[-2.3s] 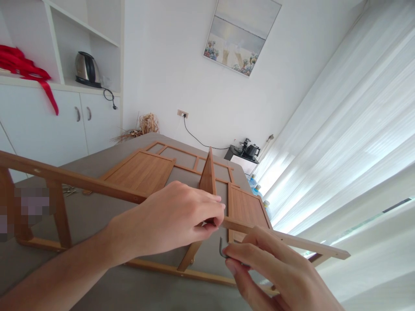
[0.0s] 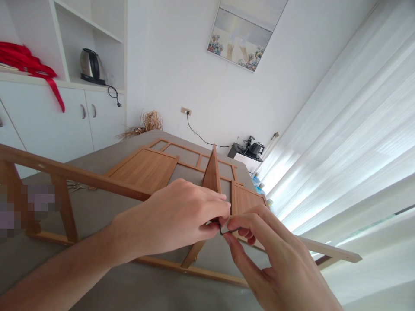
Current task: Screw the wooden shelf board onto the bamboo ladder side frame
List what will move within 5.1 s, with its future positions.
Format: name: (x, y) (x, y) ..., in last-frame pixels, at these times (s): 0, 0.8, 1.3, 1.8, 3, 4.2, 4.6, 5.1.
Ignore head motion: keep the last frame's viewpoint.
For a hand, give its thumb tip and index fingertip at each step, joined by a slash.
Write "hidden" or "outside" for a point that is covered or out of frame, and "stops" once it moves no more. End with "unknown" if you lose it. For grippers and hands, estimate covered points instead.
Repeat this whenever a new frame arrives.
small metal hex key: (224, 232) (218, 238) (219, 237) (238, 249) (223, 235) stops
right hand: (237, 236)/(230, 234) (226, 241)/(234, 269) (226, 243)/(234, 271) (251, 256)/(237, 253) (238, 240)/(226, 245) (236, 240)/(228, 247) (235, 241)/(228, 249) (235, 238)/(228, 244)

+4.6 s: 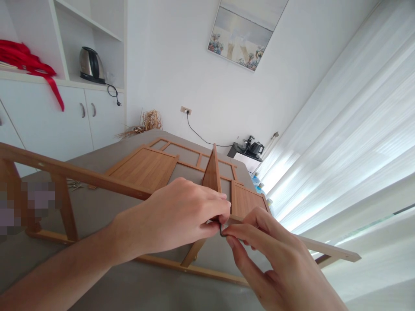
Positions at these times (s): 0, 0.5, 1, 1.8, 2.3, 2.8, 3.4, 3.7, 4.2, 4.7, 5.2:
small metal hex key: (222, 234) (222, 234) (225, 233) (218, 235) (218, 236) (237, 235) (221, 237) (222, 237) (222, 234) (225, 234) (218, 235)
right hand: (235, 240)/(228, 249) (235, 238)/(228, 243) (240, 235)/(234, 238) (230, 244)/(236, 268) (230, 244)/(237, 271) (246, 251)/(239, 260) (238, 245)/(225, 250) (238, 245)/(229, 260) (237, 240)/(228, 252) (237, 237)/(230, 244) (227, 242)/(238, 270)

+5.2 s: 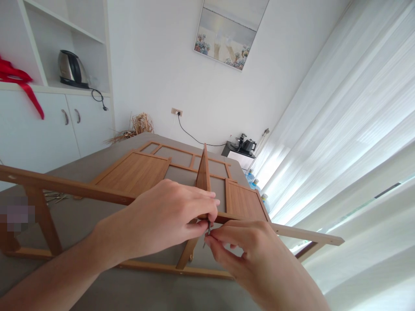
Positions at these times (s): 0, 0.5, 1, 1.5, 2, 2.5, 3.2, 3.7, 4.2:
small metal hex key: (208, 233) (208, 232) (233, 233) (214, 234) (214, 234) (213, 231) (209, 232) (207, 233) (230, 234)
right hand: (217, 239)/(228, 265) (212, 238)/(235, 261) (235, 244)/(236, 256) (228, 237)/(223, 252) (228, 234)/(223, 248) (226, 232)/(222, 246) (218, 234)/(218, 256) (213, 240)/(236, 260) (231, 245)/(229, 255)

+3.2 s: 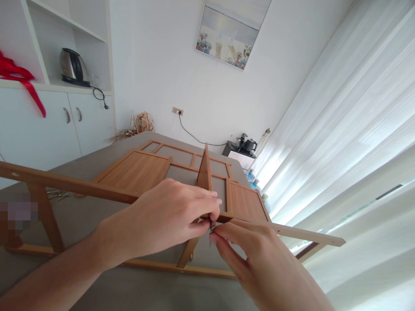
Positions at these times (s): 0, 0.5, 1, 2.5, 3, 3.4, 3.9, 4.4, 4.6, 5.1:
small metal hex key: (211, 232) (209, 232) (232, 233) (213, 233) (214, 232) (208, 232) (210, 232) (210, 235) (211, 234) (223, 236)
right hand: (220, 234)/(219, 255) (214, 240)/(237, 260) (233, 245)/(231, 255) (226, 235)/(225, 253) (225, 233)/(222, 249) (217, 237)/(223, 263) (212, 237)/(226, 265) (214, 238)/(238, 259) (215, 240)/(240, 263) (231, 245)/(229, 261)

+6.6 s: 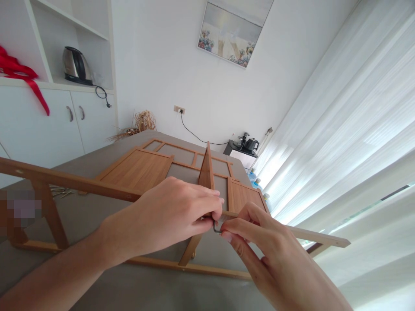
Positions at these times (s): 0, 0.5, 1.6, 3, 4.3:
right hand: (235, 234)/(226, 245) (234, 233)/(223, 242) (230, 235)/(226, 255) (213, 233)/(233, 260) (232, 232)/(224, 241)

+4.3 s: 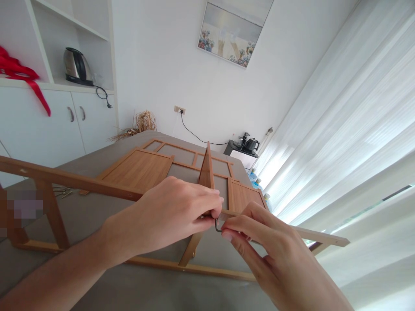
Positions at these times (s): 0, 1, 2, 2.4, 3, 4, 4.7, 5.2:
small metal hex key: (219, 230) (217, 227) (212, 227) (221, 246) (218, 232) (216, 226) (213, 227) (213, 226)
left hand: (215, 215)/(210, 220) (214, 215)/(209, 221) (212, 213)/(208, 220) (215, 214)/(207, 219) (215, 214)/(215, 212) (213, 216)/(213, 214) (212, 214)/(217, 211) (211, 212)/(214, 214)
right hand: (233, 231)/(225, 241) (230, 228)/(224, 236) (216, 231)/(235, 255) (233, 244)/(228, 258) (231, 235)/(224, 246) (229, 227)/(222, 235) (222, 231)/(225, 255) (217, 231)/(231, 256)

